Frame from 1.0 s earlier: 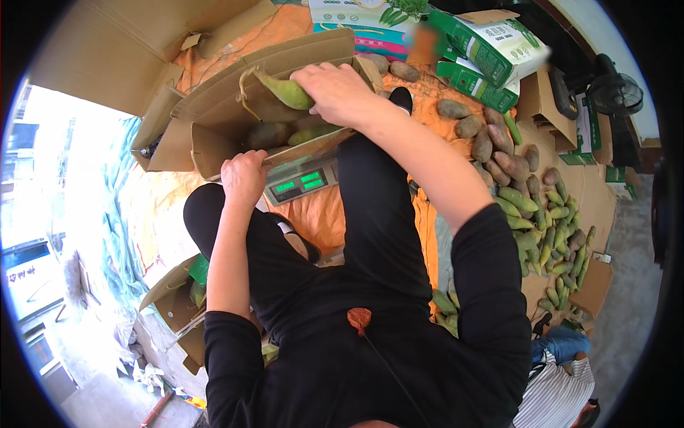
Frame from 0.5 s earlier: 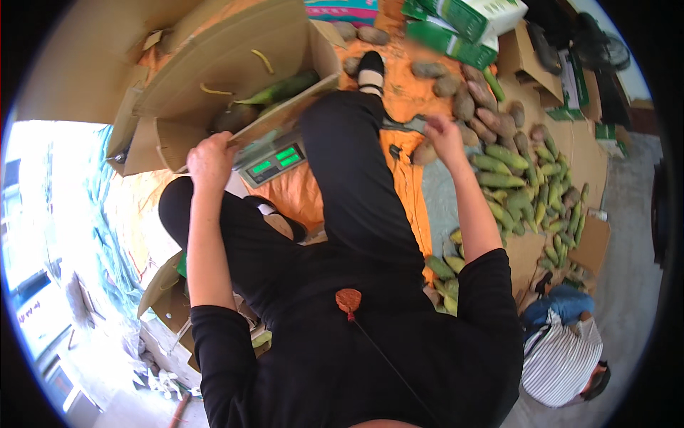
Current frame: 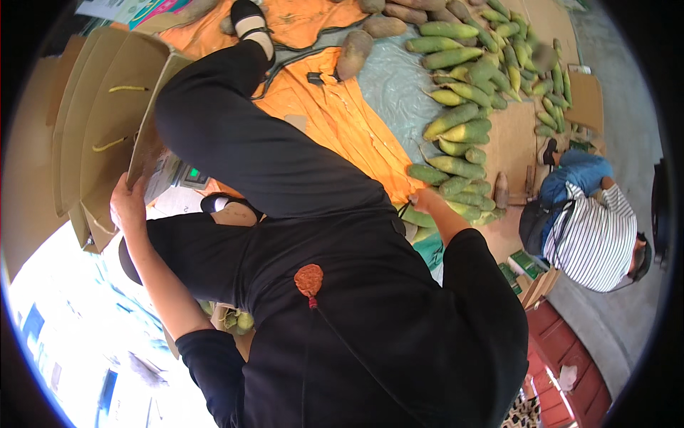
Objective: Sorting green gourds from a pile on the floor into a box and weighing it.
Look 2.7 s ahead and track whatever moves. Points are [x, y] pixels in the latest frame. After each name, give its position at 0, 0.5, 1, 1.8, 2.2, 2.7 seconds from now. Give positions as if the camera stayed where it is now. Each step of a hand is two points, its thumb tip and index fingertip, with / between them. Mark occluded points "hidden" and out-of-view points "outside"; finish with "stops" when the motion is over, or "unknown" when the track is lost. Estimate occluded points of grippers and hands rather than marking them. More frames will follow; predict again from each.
plump yellow-green gourd: hidden hidden hidden [382, 110] [234, 3] [101, 88]
right hand: [411, 208]/[413, 195] [413, 220]/[411, 213] [440, 204]/[441, 205] [393, 104]/[387, 109] outside [65, 73]/[69, 79]

